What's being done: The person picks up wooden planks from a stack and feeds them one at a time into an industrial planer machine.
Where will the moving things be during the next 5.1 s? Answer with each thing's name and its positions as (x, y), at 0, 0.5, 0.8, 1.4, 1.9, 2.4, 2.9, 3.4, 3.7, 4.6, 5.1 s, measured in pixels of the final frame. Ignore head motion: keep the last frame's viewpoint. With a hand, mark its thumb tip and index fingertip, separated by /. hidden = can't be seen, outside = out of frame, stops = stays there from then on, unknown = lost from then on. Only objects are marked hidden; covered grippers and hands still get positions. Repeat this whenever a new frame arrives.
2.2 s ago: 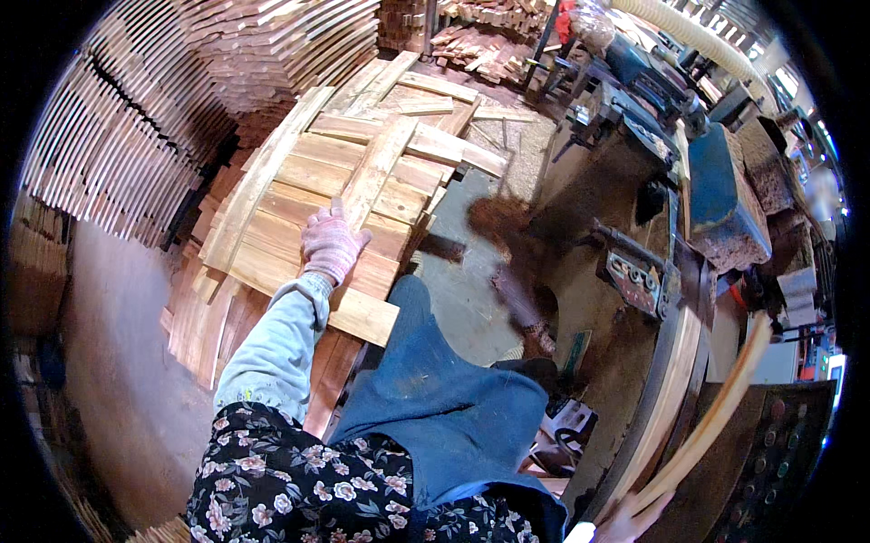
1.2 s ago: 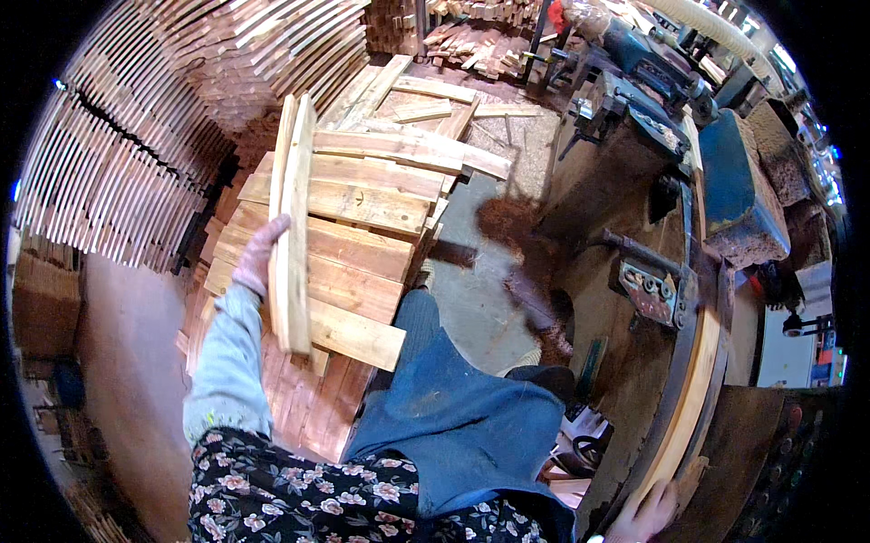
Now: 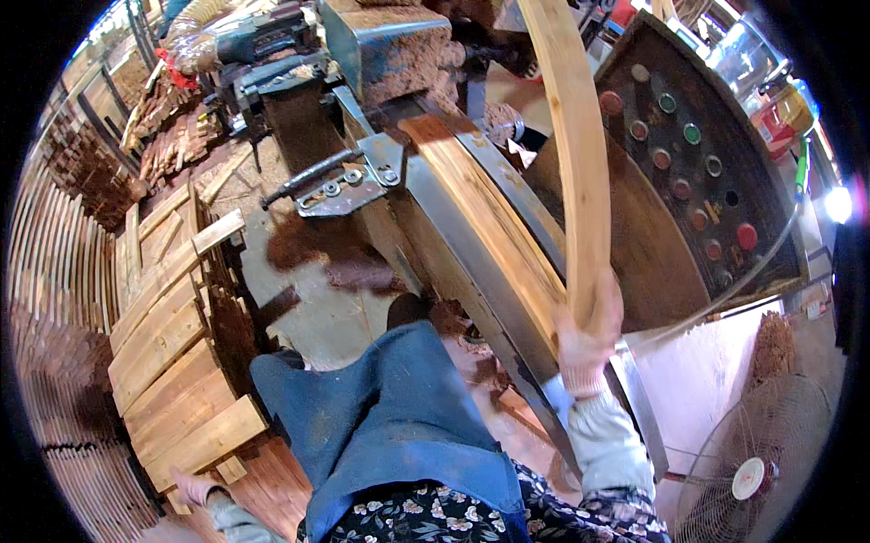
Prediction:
wooden plank: (580, 163) (498, 165) (515, 265) (439, 164) (404, 138) hidden hidden hidden hidden hidden hidden
wooden plank: (207, 443) (192, 439) (188, 407) (240, 338) (554, 270) (555, 90) (533, 186) (500, 169) (453, 137) hidden hidden
wooden plank: (185, 415) (185, 415) (185, 415) (323, 380) (515, 310) (473, 175) (473, 175) hidden hidden hidden hidden
reddish wooden plank: (169, 387) (169, 387) (169, 387) (169, 387) (169, 387) (176, 389) (169, 368) (167, 368) (219, 321) (498, 192) (498, 192)
wooden plank: (158, 357) (158, 357) (158, 357) (158, 357) (158, 357) (158, 357) (158, 357) (152, 351) (188, 325) (565, 175) (496, 131)
wooden plank: (150, 333) (150, 333) (150, 333) (150, 333) (150, 333) (150, 333) (150, 333) (150, 333) (154, 323) (167, 299) (160, 296)
left hand: (171, 458)/(170, 469) (171, 454)/(188, 453) (165, 427)/(174, 427) (204, 354)/(209, 339) (410, 262)/(394, 240) (167, 403)/(173, 404) (154, 368)/(157, 371) (143, 368)/(148, 369) (175, 321)/(184, 312) (155, 310)/(145, 297) (147, 314)/(140, 307)
right hand: (554, 312)/(600, 274) (539, 322)/(569, 274) (564, 396)/(571, 372) (440, 237)/(434, 205) (570, 405)/(595, 363) (543, 238)/(572, 201) (551, 323)/(567, 280) (530, 257)/(527, 228) (432, 212)/(423, 174) (572, 304)/(606, 259) (519, 275)/(547, 226)

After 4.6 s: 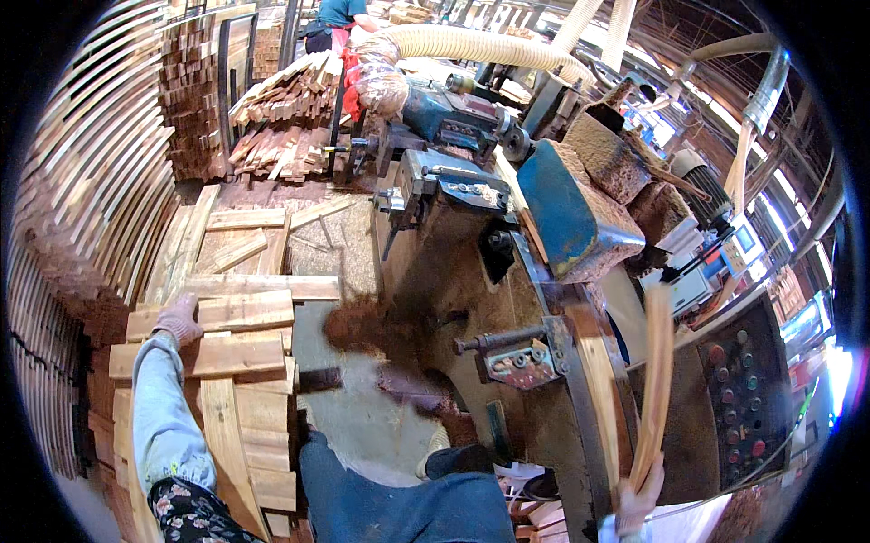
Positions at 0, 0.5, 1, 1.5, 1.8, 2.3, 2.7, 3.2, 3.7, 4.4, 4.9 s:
wooden plank: (655, 387) (630, 344) (601, 402) (591, 354) hidden hidden hidden hidden hidden hidden hidden
wooden plank: (213, 316) (210, 311) (232, 336) (329, 355) (585, 338) (659, 392) (615, 310) (598, 418) (589, 348) (571, 289) hidden
wooden plank: (204, 357) (204, 357) (216, 359) (328, 387) (566, 332) (602, 399) (602, 399) (602, 399) hidden hidden hidden
wooden plank: (156, 526) (156, 526) (156, 526) (156, 526) (156, 526) (139, 460) (195, 397) (246, 413) (547, 492) (642, 415) (622, 302)
wooden plank: (228, 455) (228, 455) (228, 455) (228, 455) (228, 455) (228, 455) (228, 455) (228, 435) (432, 404) (596, 430) (596, 430)
wooden plank: hidden hidden hidden hidden hidden hidden hidden (219, 500) (219, 500) (219, 500) (203, 475)
left hand: (197, 323)/(191, 300) (189, 324)/(183, 309) (205, 388)/(197, 321) (347, 371)/(320, 318) (598, 400)/(550, 345) (164, 445)/(138, 431) (187, 430)/(152, 409) (233, 430)/(201, 407) (474, 413)/(453, 387) (209, 451)/(195, 447) (171, 440)/(173, 445)
right hand: (626, 483)/(661, 455) (601, 458)/(635, 426) (611, 490)/(629, 466) (503, 447)/(514, 391) (567, 518)/(595, 454) (621, 488)/(653, 466) (599, 410)/(634, 380) (605, 504)/(616, 486) (571, 424)/(582, 380) (615, 524)/(647, 501) (610, 408)/(631, 378)

